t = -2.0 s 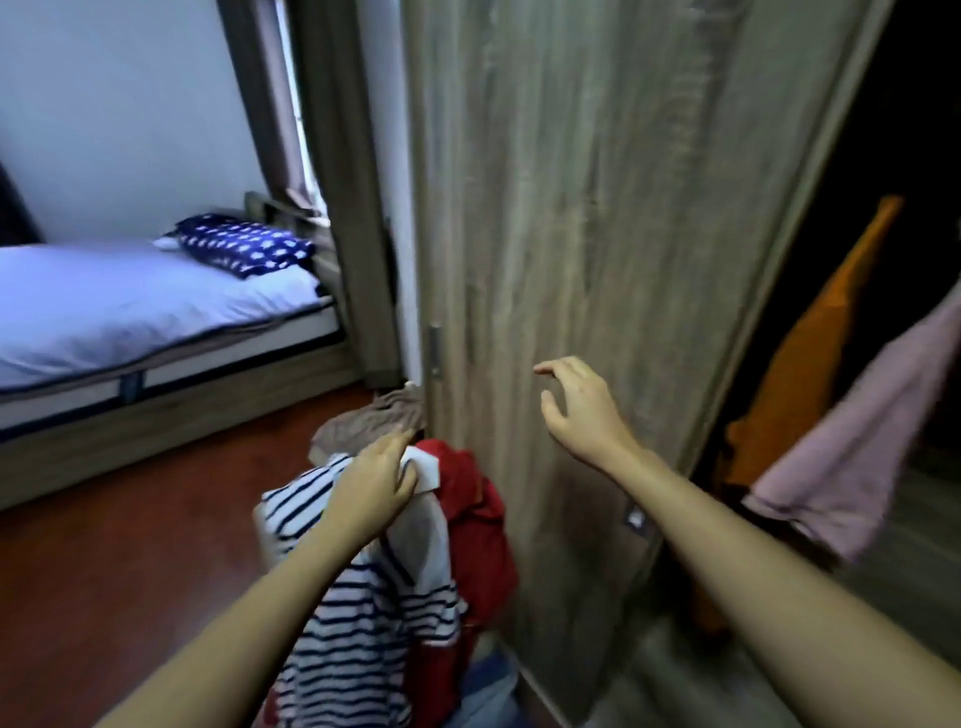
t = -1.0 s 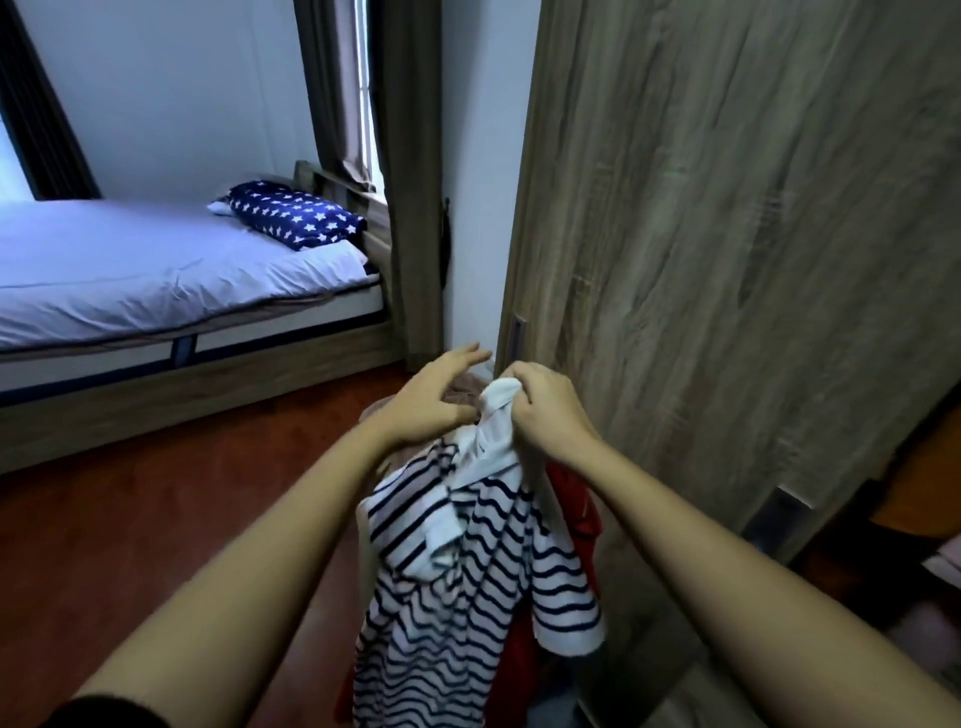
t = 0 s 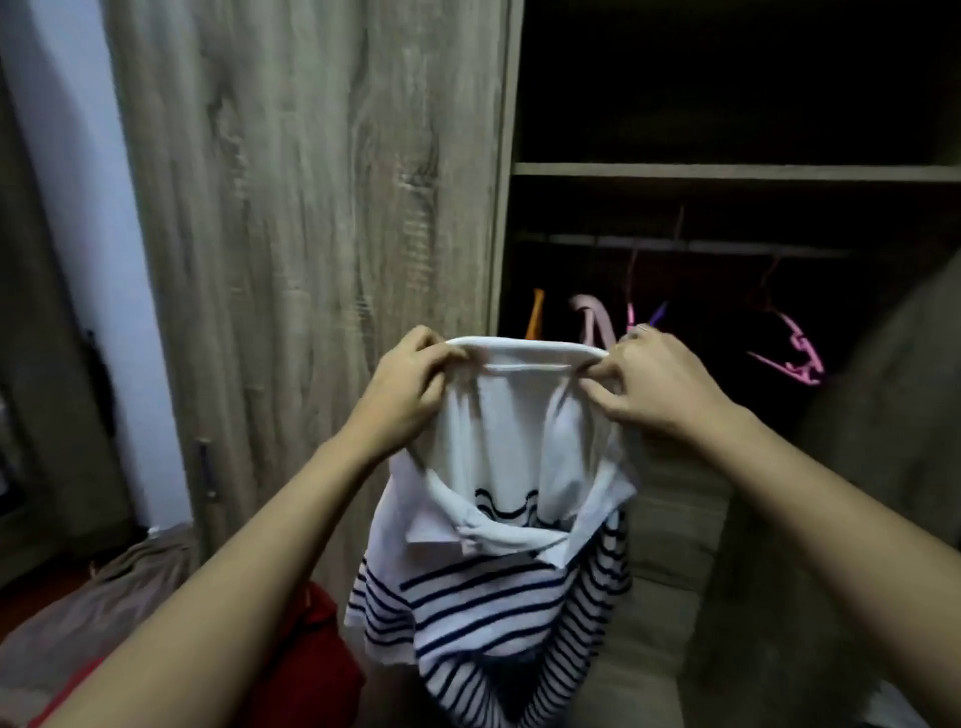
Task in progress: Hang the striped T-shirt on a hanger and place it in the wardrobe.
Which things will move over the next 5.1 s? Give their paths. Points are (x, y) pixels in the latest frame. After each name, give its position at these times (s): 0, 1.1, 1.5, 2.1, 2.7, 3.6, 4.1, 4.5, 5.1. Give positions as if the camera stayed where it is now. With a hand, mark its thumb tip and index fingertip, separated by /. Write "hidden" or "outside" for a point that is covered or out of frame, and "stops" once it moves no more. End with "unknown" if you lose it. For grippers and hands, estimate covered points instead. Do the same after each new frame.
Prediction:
navy and white striped shirt: (503, 578) (673, 562) (750, 505) (749, 478) (667, 591) (656, 589) (733, 597) (679, 631) (669, 576)
pink plastic hanger: (631, 308) (631, 308) (631, 308) (640, 300) (566, 394) (609, 426) (674, 392) (724, 471) (716, 404)
left hand: (443, 382)/(468, 353) (559, 405)/(584, 404) (643, 315)/(634, 309) (629, 299)/(623, 302) (537, 390)/(534, 393) (538, 421)/(531, 409) (594, 592)/(597, 539) (551, 514)/(563, 507) (612, 409)/(589, 385)
right hand: (596, 381)/(585, 376) (809, 425)/(755, 418) (757, 399)/(714, 384) (775, 420)/(735, 394) (709, 460)/(688, 421) (636, 395)/(650, 380) (710, 369)/(725, 365) (761, 456)/(779, 451) (746, 390)/(765, 390)

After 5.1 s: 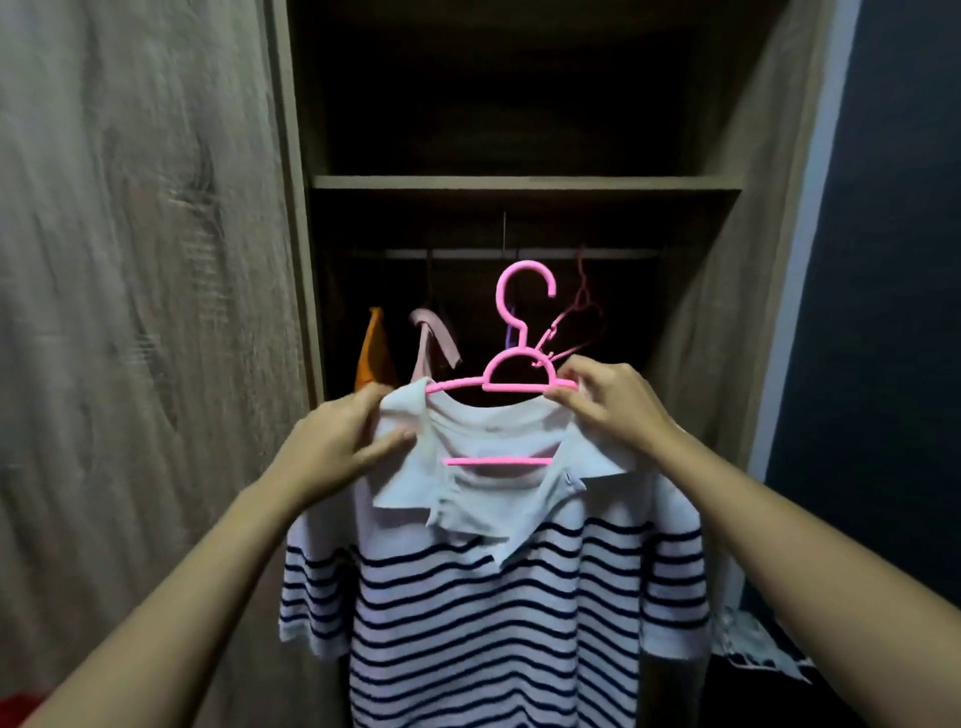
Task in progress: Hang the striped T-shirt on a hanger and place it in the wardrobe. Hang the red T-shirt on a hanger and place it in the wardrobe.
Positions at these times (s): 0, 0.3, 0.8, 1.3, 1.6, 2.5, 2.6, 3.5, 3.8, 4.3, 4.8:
navy and white striped shirt: (495, 593) (477, 579) (479, 570) (500, 556) (499, 572) (439, 471) (442, 458) (509, 426) (506, 455) stops
pink plastic hanger: (515, 408) (480, 402) (488, 375) (526, 361) (497, 397) (444, 376) (457, 355) (478, 299) stops
red shirt with yellow trim: (18, 710) (18, 710) (18, 710) (18, 710) (18, 710) (18, 710) (18, 710) (18, 710) (18, 710) (18, 710) outside
left hand: (412, 431)/(397, 407) (378, 418)/(377, 407) (377, 384)/(388, 353) (305, 502)/(327, 472) (381, 435)/(398, 409) (446, 374)/(420, 390) (456, 353)/(437, 368) (504, 297)/(477, 305) (398, 315)/(387, 331) outside outside
right hand: (543, 390)/(564, 387) (568, 369)/(553, 376) (573, 372)/(580, 376) (610, 361)/(608, 358) (576, 381)/(572, 379) (496, 329)/(507, 304) (518, 327)/(517, 318) (542, 308)/(539, 287) (464, 328)/(450, 309) (141, 586)/(128, 561) outside/(5, 687)

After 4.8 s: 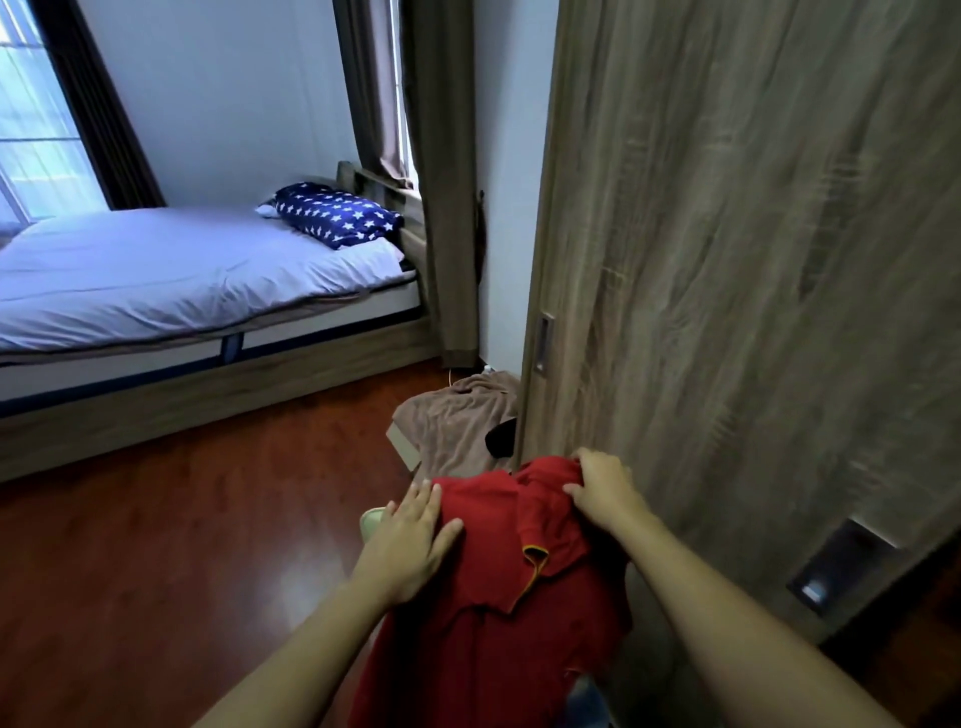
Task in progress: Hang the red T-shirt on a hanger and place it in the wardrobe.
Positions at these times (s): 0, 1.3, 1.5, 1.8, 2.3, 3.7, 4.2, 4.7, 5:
red shirt with yellow trim: (503, 593) hidden hidden hidden hidden hidden outside hidden hidden
left hand: (464, 520)/(435, 481) (678, 401)/(691, 366) (803, 346)/(839, 325) outside outside unknown
right hand: (565, 482)/(574, 452) outside outside unknown

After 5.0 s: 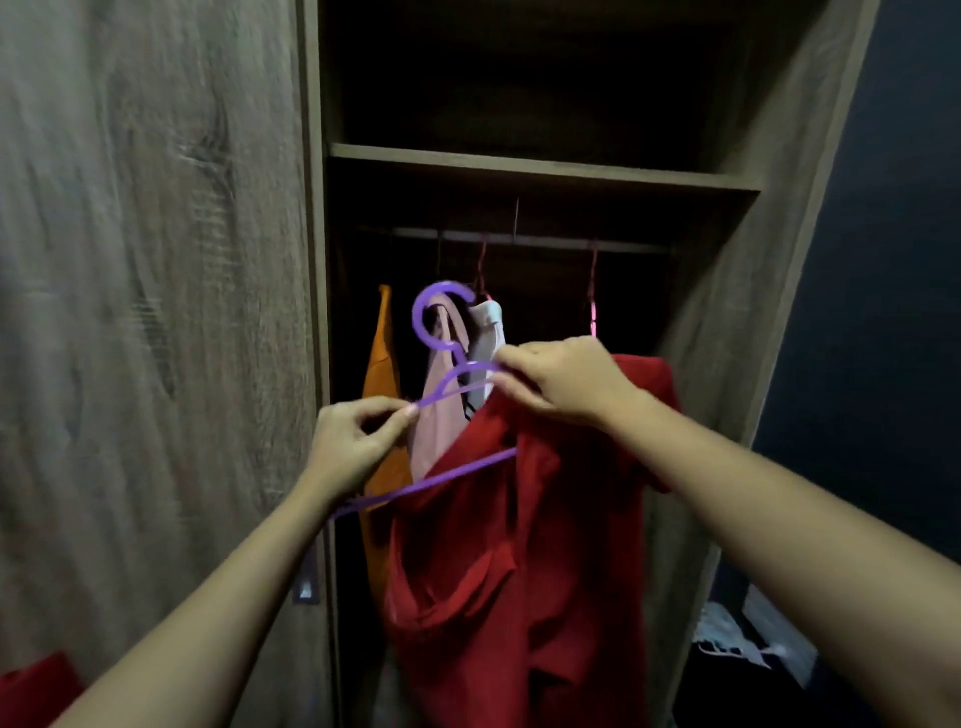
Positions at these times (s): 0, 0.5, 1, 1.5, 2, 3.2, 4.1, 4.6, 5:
red shirt with yellow trim: (533, 555) (591, 564) (591, 591) (548, 573) (501, 561) (508, 552) (533, 414) (562, 407) (584, 412)
purple plastic hanger: (468, 420) (515, 373) (591, 412) (569, 420) (526, 409) (537, 408) (546, 300) (549, 243) (556, 240)
pink plastic hanger: (593, 311) (593, 311) (593, 311) (593, 311) (593, 311) (593, 311) (600, 297) (609, 308) (615, 330)
left hand: (419, 404)/(430, 405) (515, 560)/(483, 514) (457, 530)/(455, 495) (527, 494)/(528, 442) (441, 406)/(415, 417) (507, 426)/(492, 426) (551, 329)/(553, 342) (566, 283)/(555, 293) (565, 272)/(548, 287)
right hand: (493, 378)/(504, 365) (544, 343)/(560, 350) (620, 387)/(630, 392) (592, 402)/(603, 409) (590, 396)/(583, 384) (596, 373)/(584, 366) (576, 343)/(596, 306) (616, 339)/(619, 298) (619, 315)/(621, 280)

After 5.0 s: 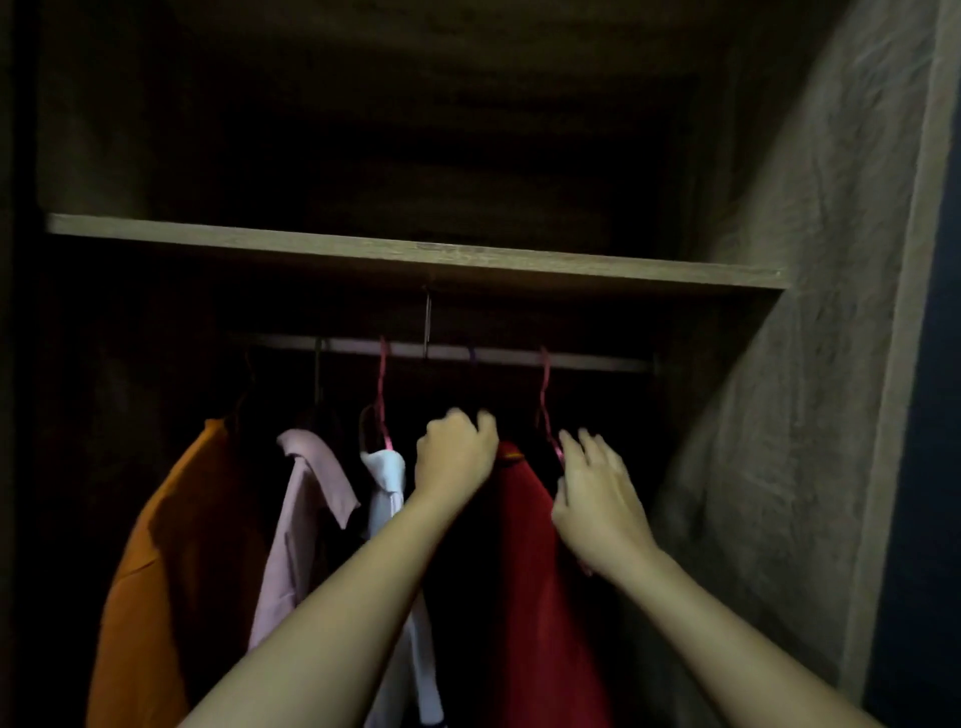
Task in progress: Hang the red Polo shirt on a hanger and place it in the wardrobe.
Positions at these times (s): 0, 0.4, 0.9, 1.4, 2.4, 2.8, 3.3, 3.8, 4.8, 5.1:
pink plastic hanger: (553, 435) (553, 435) (553, 435) (553, 435) (553, 435) (553, 435) (553, 435) (553, 435) (568, 504) (573, 501)
left hand: (479, 407)/(460, 425) (200, 512)/(212, 496) unknown
right hand: (563, 481)/(567, 420) (257, 599)/(282, 532) outside unknown

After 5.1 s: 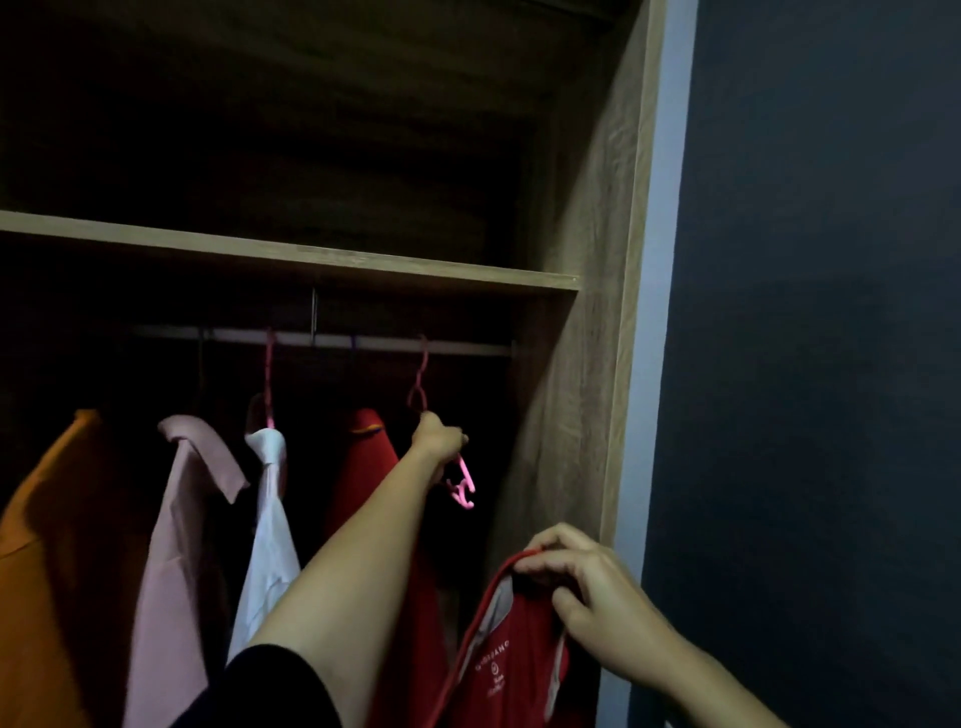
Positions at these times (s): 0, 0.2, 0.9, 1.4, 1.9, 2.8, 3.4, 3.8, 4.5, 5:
red polo with white trim: (503, 660) (506, 668) outside outside outside outside outside outside outside outside
pink plastic hanger: (447, 458) (451, 435) (213, 572) outside outside outside outside outside outside outside
left hand: (458, 438)/(446, 426) (474, 423)/(467, 413) (135, 560)/(169, 559) outside outside outside outside outside outside unknown
right hand: (563, 582)/(505, 565) (564, 587)/(506, 564) (486, 622)/(458, 556) (286, 712)/(262, 614) (44, 680)/(217, 581) outside outside outside (380, 705)/(387, 688) outside/(291, 699)

